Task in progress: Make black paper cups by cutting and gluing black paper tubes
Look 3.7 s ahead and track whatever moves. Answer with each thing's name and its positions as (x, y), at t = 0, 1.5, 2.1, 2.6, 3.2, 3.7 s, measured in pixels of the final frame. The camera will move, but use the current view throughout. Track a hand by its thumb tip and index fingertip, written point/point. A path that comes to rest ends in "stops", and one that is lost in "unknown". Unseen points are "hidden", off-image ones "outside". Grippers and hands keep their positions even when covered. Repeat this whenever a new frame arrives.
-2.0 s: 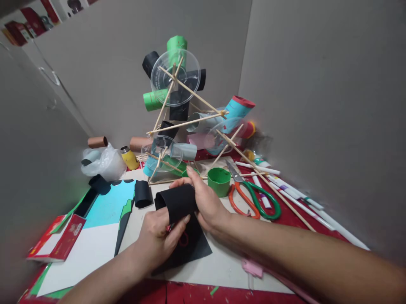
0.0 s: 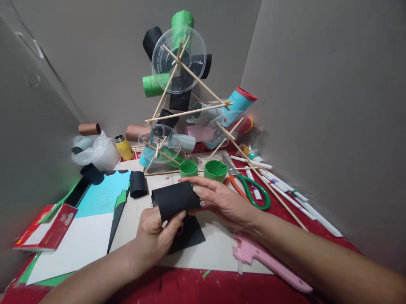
left hand: (182, 213)/(184, 226) (176, 197)/(184, 204) (183, 205)/(188, 215) (183, 212)/(187, 221) (187, 220)/(191, 224) (178, 207)/(181, 219)
right hand: (191, 186)/(179, 181) (191, 208)/(184, 176) (193, 194)/(182, 173) (193, 197)/(182, 175) (196, 204)/(183, 175) (199, 200)/(184, 170)

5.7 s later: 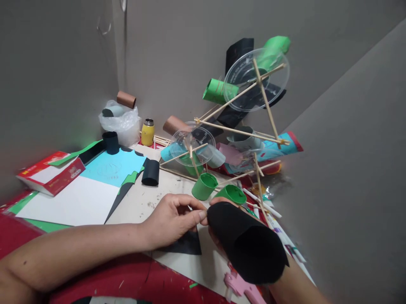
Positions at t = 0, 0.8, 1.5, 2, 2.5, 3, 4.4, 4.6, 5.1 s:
black paper tube with glued base: hidden (227, 226) (207, 203) (201, 197) (208, 202) (205, 201) (282, 181) (292, 178) (262, 187)
left hand: (211, 215)/(209, 218) (202, 209)/(206, 213) (228, 247)/(216, 218) (224, 236)/(213, 204) (219, 244)/(218, 217) (217, 239)/(212, 215) (198, 215)/(197, 185) (196, 216)/(199, 190) (191, 221)/(198, 198)

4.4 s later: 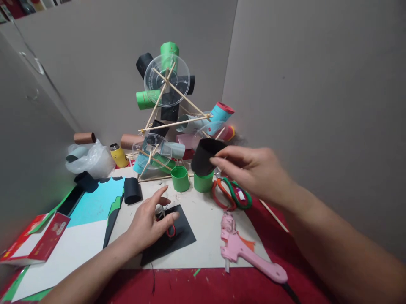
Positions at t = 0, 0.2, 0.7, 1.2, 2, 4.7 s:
black paper tube with glued base: (207, 157) (225, 147) (221, 161) (219, 163) (223, 164) (231, 168)
left hand: (174, 214)/(167, 187) (175, 215)/(171, 190) (175, 221)/(175, 197) (176, 222)/(177, 198) (176, 224)/(178, 202) (135, 189)/(134, 184)
right hand: (212, 162)/(212, 168) (227, 149)/(226, 152) (223, 158)/(223, 163) (222, 159)/(220, 161) (228, 160)/(229, 162) (221, 253)/(214, 246)

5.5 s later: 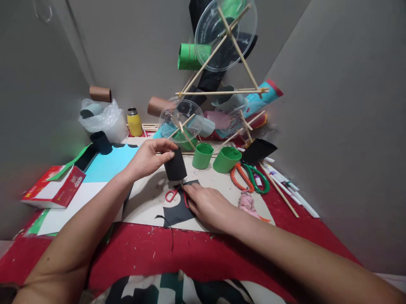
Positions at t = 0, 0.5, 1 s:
open black paper tube: (174, 165) (184, 172) (205, 176)
small red-handled scissors: (178, 192) (237, 228) (294, 223)
left hand: (176, 155)/(178, 152) (184, 160)/(186, 157) (200, 181)/(207, 181)
right hand: (190, 200)/(184, 194) (240, 233)/(223, 223) (274, 232)/(254, 225)

